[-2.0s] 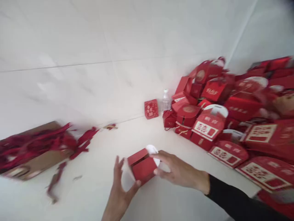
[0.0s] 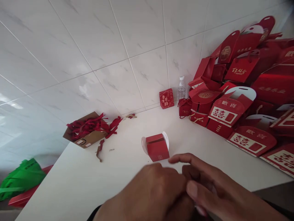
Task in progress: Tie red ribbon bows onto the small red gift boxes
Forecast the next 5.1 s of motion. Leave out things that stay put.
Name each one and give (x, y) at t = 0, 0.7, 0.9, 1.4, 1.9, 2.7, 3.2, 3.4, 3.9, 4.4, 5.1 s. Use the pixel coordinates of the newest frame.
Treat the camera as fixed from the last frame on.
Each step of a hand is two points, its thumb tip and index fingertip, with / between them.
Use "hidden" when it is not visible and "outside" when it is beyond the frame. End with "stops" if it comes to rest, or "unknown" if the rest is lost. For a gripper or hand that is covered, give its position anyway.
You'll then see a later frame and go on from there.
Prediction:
small red gift box: (157, 147) (165, 154) (168, 157) (171, 155) (171, 155) (168, 154) (170, 154) stops
red ribbon: hidden (190, 166) (190, 168) (202, 168) (207, 170) (192, 170) (195, 165) (199, 163) (202, 160) (200, 159) (194, 159)
left hand: (192, 198)/(180, 215) (159, 155)/(150, 140) (165, 165)/(160, 149) (169, 153)/(172, 148) (169, 153)/(174, 150) (154, 150)/(154, 148) (164, 153)/(168, 149) (167, 150)/(171, 146) (170, 148)/(172, 147) (171, 148)/(175, 149) (174, 149)/(176, 153)
right hand: (190, 188)/(177, 164) (172, 138)/(174, 146) (176, 146)/(176, 147) (184, 144)/(185, 154) (187, 150)/(191, 158) (179, 133)/(175, 135) (182, 145)/(183, 150) (184, 146)/(186, 152) (182, 144)/(185, 150) (181, 143)/(184, 150) (176, 144)/(179, 151)

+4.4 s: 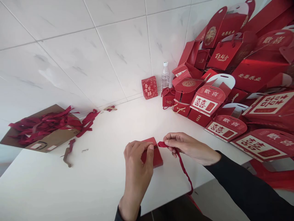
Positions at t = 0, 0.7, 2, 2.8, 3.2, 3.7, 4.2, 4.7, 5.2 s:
small red gift box: (153, 153) (151, 153) (146, 156) (143, 160) (143, 160) (146, 158) (150, 156) stops
red ribbon: (182, 165) (174, 165) (159, 178) (135, 152) (133, 155) (135, 158) (140, 158) (147, 156) (148, 155)
left hand: (151, 146)/(155, 146) (154, 147)/(157, 151) (141, 152)/(146, 152) (133, 159)/(130, 156) (132, 161)/(130, 156) (104, 171)/(106, 175) (127, 161)/(134, 151) (125, 155)/(132, 154) (127, 155)/(129, 155)
right hand: (162, 141)/(165, 146) (156, 142)/(160, 148) (148, 150)/(144, 148) (139, 148)/(142, 156) (137, 151)/(141, 160) (148, 154)/(146, 139) (163, 159)/(163, 147) (168, 150)/(167, 144) (168, 149)/(166, 145)

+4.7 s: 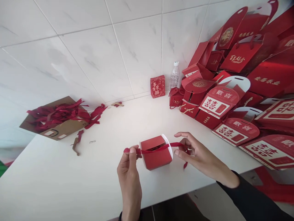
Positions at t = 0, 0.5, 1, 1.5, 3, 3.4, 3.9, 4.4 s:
small red gift box: (156, 152) (156, 152) (156, 152) (156, 152) (164, 151) (161, 153) (167, 158) (165, 156)
red ribbon: (157, 149) (158, 148) (158, 147) (159, 148) (155, 146) (148, 144) (152, 136) (158, 139)
left hand: (134, 148)/(139, 148) (136, 148)/(136, 148) (137, 147)/(139, 148) (136, 149)/(138, 151) (155, 147)/(159, 150) (154, 145)/(158, 150) (164, 140)/(161, 153) (158, 138)/(164, 149)
right hand: (175, 146)/(174, 142) (176, 146)/(173, 142) (180, 133)/(173, 139) (177, 141)/(180, 147) (173, 133)/(174, 144) (165, 141)/(165, 143) (156, 137)/(146, 135) (167, 134)/(156, 129)

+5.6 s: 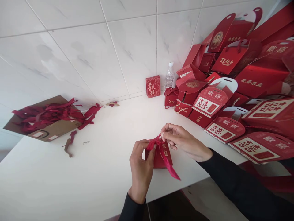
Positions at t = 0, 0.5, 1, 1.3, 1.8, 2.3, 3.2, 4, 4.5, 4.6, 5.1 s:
small red gift box: (159, 155) (168, 153) (168, 152) (168, 161) stops
red ribbon: (159, 145) (160, 147) (161, 145) (163, 148) (165, 151) (167, 155) (163, 154) (163, 146) stops
left hand: (154, 145)/(155, 147) (155, 151)/(156, 153) (157, 153)/(160, 149) (153, 154)/(152, 150) (147, 156)/(150, 147) (149, 154)/(157, 155) (152, 140)/(155, 148) (160, 145)/(161, 149) (163, 145)/(162, 152) (161, 146)/(161, 149) (162, 150)/(166, 149)
right hand: (160, 133)/(163, 136) (169, 137)/(177, 143) (175, 136)/(185, 143) (179, 137)/(196, 143) (179, 140)/(178, 150) (176, 142)/(176, 149) (175, 142)/(172, 142) (170, 143)/(167, 141) (171, 147)/(167, 144) (174, 150)/(168, 145) (169, 146)/(163, 143)

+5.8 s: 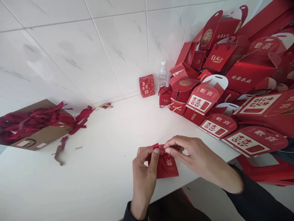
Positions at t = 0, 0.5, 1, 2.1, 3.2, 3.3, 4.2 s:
red ribbon: (160, 149) (158, 157) (161, 150) (159, 156) (160, 155) (160, 155) (162, 156)
left hand: (158, 148)/(163, 151) (165, 154)/(169, 158) (164, 150)/(167, 164) (166, 153)/(167, 152) (157, 160)/(161, 146) (156, 160)/(159, 145) (157, 158)/(147, 145)
right hand: (167, 148)/(164, 151) (161, 148)/(161, 153) (163, 144)/(160, 148) (169, 158)/(167, 156) (164, 151)/(159, 149) (164, 152)/(161, 150) (164, 153)/(162, 158)

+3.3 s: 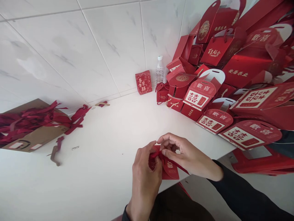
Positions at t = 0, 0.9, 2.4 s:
red ribbon: (157, 152) (160, 153) (161, 158)
left hand: (154, 157)/(156, 142) (154, 155)/(144, 142) (151, 172)/(152, 164)
right hand: (161, 149)/(158, 146) (162, 150)/(160, 155) (164, 145)/(161, 145)

